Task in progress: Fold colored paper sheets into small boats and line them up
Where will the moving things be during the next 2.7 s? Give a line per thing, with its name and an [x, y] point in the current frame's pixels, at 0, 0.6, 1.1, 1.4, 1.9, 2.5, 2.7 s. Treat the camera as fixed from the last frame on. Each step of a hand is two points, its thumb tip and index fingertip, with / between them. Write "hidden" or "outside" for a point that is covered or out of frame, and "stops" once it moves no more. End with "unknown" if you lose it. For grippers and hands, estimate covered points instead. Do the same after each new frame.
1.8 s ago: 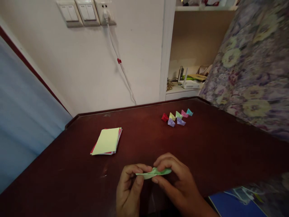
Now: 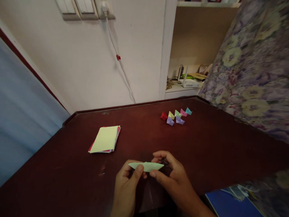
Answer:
light green paper boat: [146, 166] [146, 170] [142, 164] [148, 159] [140, 160] [141, 152] [141, 151]
left hand: [142, 164]/[144, 169] [130, 157]/[149, 160] [133, 157]/[143, 149] [128, 158]/[142, 149] [127, 158]/[137, 147] [124, 159]/[133, 148] [123, 158]/[134, 147]
right hand: [153, 171]/[153, 158] [159, 164]/[157, 168] [158, 160]/[153, 153] [147, 172]/[144, 174] [150, 175]/[144, 167] [150, 162]/[146, 165] [153, 158]/[148, 161]

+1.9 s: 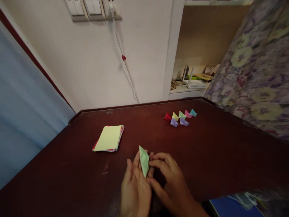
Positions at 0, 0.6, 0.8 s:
light green paper boat: [144, 161] [145, 152] [145, 152]
right hand: [154, 177]/[148, 168] [154, 163]/[149, 166] [157, 159]/[152, 162]

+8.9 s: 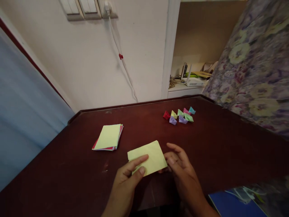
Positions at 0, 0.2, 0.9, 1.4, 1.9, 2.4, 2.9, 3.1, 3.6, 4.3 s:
yellow paper sheet: [147, 159] [144, 163] [165, 153] [155, 162] [155, 159] [156, 160] [160, 156] [164, 158] [156, 170] [163, 183]
left hand: [145, 166]/[147, 157] [141, 168]/[143, 159] [136, 165]/[138, 161] [149, 164]/[148, 154] [158, 174]/[152, 158] [156, 172]/[150, 159] [152, 170]/[144, 157] [152, 174]/[148, 163] [147, 168]/[148, 164] [155, 179]/[163, 183]
right hand: [167, 157]/[165, 149] [169, 166]/[163, 156] [173, 170]/[164, 163] [166, 179]/[157, 175] [160, 169]/[162, 168] [165, 163]/[168, 151] [164, 161]/[160, 161] [166, 160]/[162, 161] [170, 168]/[169, 161] [159, 172]/[159, 158]

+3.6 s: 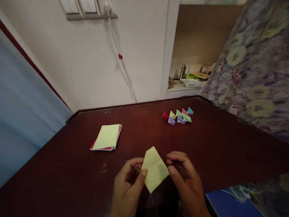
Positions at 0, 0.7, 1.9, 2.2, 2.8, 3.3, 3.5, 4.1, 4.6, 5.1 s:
yellow paper sheet: [154, 169] [161, 182] [155, 164] [154, 163] [154, 164] [154, 166] [154, 166] [157, 176] stops
left hand: [146, 168]/[146, 164] [154, 179]/[161, 182] [153, 179]/[154, 170] [152, 175]/[140, 161] [152, 175]/[137, 156] [151, 176]/[136, 158] [153, 175]/[138, 157] [148, 177]/[146, 165] [148, 179]/[145, 175] [148, 181]/[146, 179]
right hand: [168, 167]/[167, 161] [157, 171]/[157, 158] [157, 170]/[164, 161] [165, 163]/[164, 153] [164, 167]/[160, 161] [162, 171]/[166, 171] [161, 172]/[165, 173] [162, 175]/[163, 179] [165, 177]/[161, 179] [166, 177]/[162, 179]

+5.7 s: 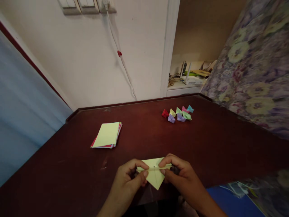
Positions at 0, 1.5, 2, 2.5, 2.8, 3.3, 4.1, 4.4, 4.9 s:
yellow paper sheet: [156, 172] [161, 199] [155, 178] [155, 177] [155, 181] [157, 186] [156, 181] [157, 183] [158, 187]
left hand: [151, 171]/[150, 174] [158, 180]/[158, 163] [150, 175]/[148, 165] [146, 170]/[145, 168] [141, 175]/[144, 174] [153, 177]/[154, 187] [156, 173]/[155, 182] [158, 173]/[157, 184] [157, 177]/[155, 185]
right hand: [160, 168]/[160, 171] [158, 188]/[155, 184] [158, 178]/[161, 183] [161, 170]/[160, 173] [165, 173]/[162, 179] [161, 178]/[156, 166] [162, 171]/[160, 170] [158, 170]/[159, 174] [162, 171]/[159, 172]

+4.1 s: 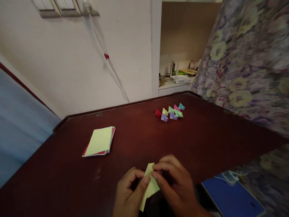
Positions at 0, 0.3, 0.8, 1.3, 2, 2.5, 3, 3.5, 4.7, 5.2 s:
yellow paper sheet: [150, 184] [152, 186] [153, 190] [155, 193] [153, 191] [153, 191] [152, 185] stops
left hand: [151, 175]/[150, 185] [152, 176]/[152, 187] [152, 180]/[150, 188] [155, 185]/[155, 194] [151, 182]/[151, 192] [153, 182]/[154, 190] [151, 177]/[154, 185] [150, 175]/[152, 183] [148, 175]/[152, 182] [149, 175]/[151, 186]
right hand: [156, 173]/[154, 172] [153, 173]/[153, 176] [156, 173]/[153, 174] [155, 174]/[159, 175] [161, 177]/[158, 182] [151, 184]/[161, 183] [151, 174]/[154, 179] [152, 173]/[155, 175] [152, 174]/[154, 178] [152, 174]/[155, 178]

